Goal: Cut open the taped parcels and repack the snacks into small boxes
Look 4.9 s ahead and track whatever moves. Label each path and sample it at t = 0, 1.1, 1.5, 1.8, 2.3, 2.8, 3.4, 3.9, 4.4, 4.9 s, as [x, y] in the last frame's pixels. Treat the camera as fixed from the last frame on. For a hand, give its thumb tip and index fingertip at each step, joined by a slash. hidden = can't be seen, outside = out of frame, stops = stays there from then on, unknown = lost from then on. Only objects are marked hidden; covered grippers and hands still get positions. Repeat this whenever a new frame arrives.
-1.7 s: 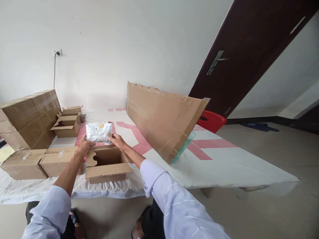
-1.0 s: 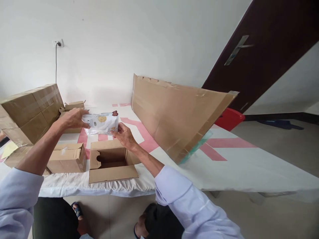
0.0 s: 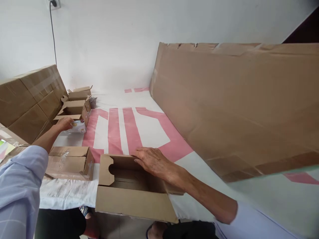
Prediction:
small open cardboard box: [133, 185] [75, 129] [72, 129] [72, 127] [73, 120] [74, 120] [70, 122] stops
small taped cardboard box: [69, 163] [69, 163] [69, 163] [69, 163] [69, 163] [69, 163] [70, 160] [106, 165] [105, 165] [106, 169]
left hand: [71, 129]/[73, 127] [75, 133]/[72, 130] [70, 137]/[68, 134] [74, 136]/[67, 133] [76, 128]/[69, 126] [75, 131]/[71, 122] [61, 171]/[75, 145] [105, 171]/[102, 149] [87, 171]/[85, 153] [82, 173]/[82, 162]
right hand: [138, 159]/[137, 163] [81, 120]/[81, 119] [143, 145]/[138, 140] [175, 176]/[173, 165] [172, 174]/[171, 166] [172, 174]/[172, 167] [170, 171]/[171, 167] [169, 170]/[170, 166] [170, 172]/[171, 168] [171, 174]/[171, 169]

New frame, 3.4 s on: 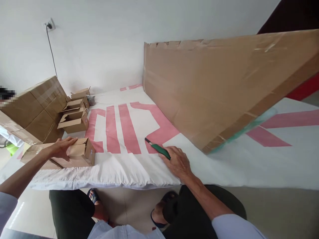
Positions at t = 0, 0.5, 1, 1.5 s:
small taped cardboard box: [76, 153] [105, 152] stops
left hand: [69, 160]/[79, 140] [103, 155]/[100, 140] [88, 156]/[87, 144] [85, 156]/[85, 150]

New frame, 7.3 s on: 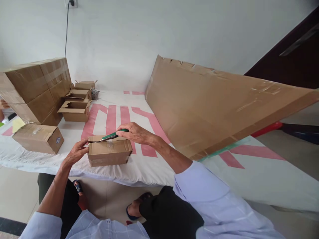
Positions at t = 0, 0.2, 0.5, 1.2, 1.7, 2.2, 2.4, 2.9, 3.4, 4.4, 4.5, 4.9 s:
small taped cardboard box: [109, 150] [109, 150] [109, 150] [109, 150] [109, 150] [109, 150] [109, 149] [110, 150] [109, 150] [110, 147] [110, 147] [118, 149]
green utility knife: [114, 135] [117, 132] [119, 133] [121, 133] [122, 134] [124, 134] [123, 135] [125, 135] [124, 136] [150, 139] [147, 145] [146, 150]
left hand: [93, 148]/[96, 140] [93, 146]/[96, 141] [93, 146]/[96, 140] [93, 146]/[97, 140] [94, 146]/[97, 140] [94, 146]/[97, 140] [94, 147]/[97, 140] [95, 147]/[98, 139] [95, 147]/[98, 140] [95, 148]/[95, 133] [94, 150]/[94, 133] [102, 159]/[100, 133]
right hand: [116, 132]/[118, 137] [120, 131]/[122, 136] [123, 130]/[129, 136] [124, 130]/[127, 137] [127, 131]/[127, 136] [129, 131]/[128, 136] [130, 132]/[127, 136] [132, 132]/[129, 136] [129, 133]/[126, 138] [155, 147]/[151, 141] [151, 153]/[149, 147] [149, 157]/[148, 153]

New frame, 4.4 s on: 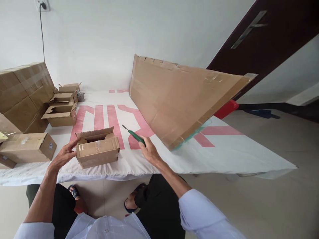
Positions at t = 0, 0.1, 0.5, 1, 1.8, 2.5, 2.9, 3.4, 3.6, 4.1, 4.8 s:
small taped cardboard box: [98, 148] [98, 149] [106, 149] [104, 149] [104, 150] [105, 152] stops
green utility knife: [135, 135] [134, 141] [133, 146] hidden hidden hidden [140, 154] stops
left hand: [82, 151]/[82, 137] [82, 153]/[81, 137] [90, 161]/[88, 136] [91, 162]/[86, 135] [89, 163]/[86, 137] [90, 160]/[84, 137] [95, 153]/[88, 138] [74, 148]/[75, 140] [81, 148]/[85, 147] [89, 154]/[88, 150] [92, 155]/[88, 145]
right hand: [139, 142]/[136, 137] [138, 148]/[136, 143] [136, 152]/[136, 148] [114, 147]/[118, 132] [124, 141]/[120, 137] [126, 140]/[124, 134] [120, 145]/[119, 138] [121, 147]/[120, 140] [120, 143]/[116, 139] [110, 157]/[113, 152] [114, 142]/[113, 143]

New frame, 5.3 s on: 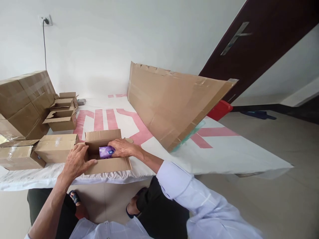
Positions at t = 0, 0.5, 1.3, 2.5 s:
purple snack packet: [107, 152] [103, 141] [99, 128] [99, 129]
left hand: [95, 159]/[90, 148] [100, 148]/[97, 131] [94, 136]/[95, 129] [94, 137]/[93, 128]
right hand: [113, 156]/[110, 152] [107, 136]/[103, 126] [106, 124]/[104, 119] [106, 126]/[104, 122]

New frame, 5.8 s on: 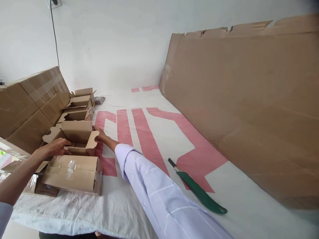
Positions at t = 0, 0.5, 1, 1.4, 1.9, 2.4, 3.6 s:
small taped cardboard box: [75, 138] [79, 135] [80, 129] [74, 138] stops
small taped cardboard box: [72, 174] [72, 174] [72, 174] [72, 174] [130, 189] [139, 188] [153, 208]
green utility knife: [197, 189] [197, 189] [197, 189] [197, 189] [191, 186] [203, 186] [188, 217]
left hand: [71, 152]/[70, 152] [76, 141]/[74, 141] [82, 132]/[78, 131] [71, 150]/[71, 134] [117, 203]/[119, 168] [98, 205]/[105, 170] [120, 205]/[117, 191]

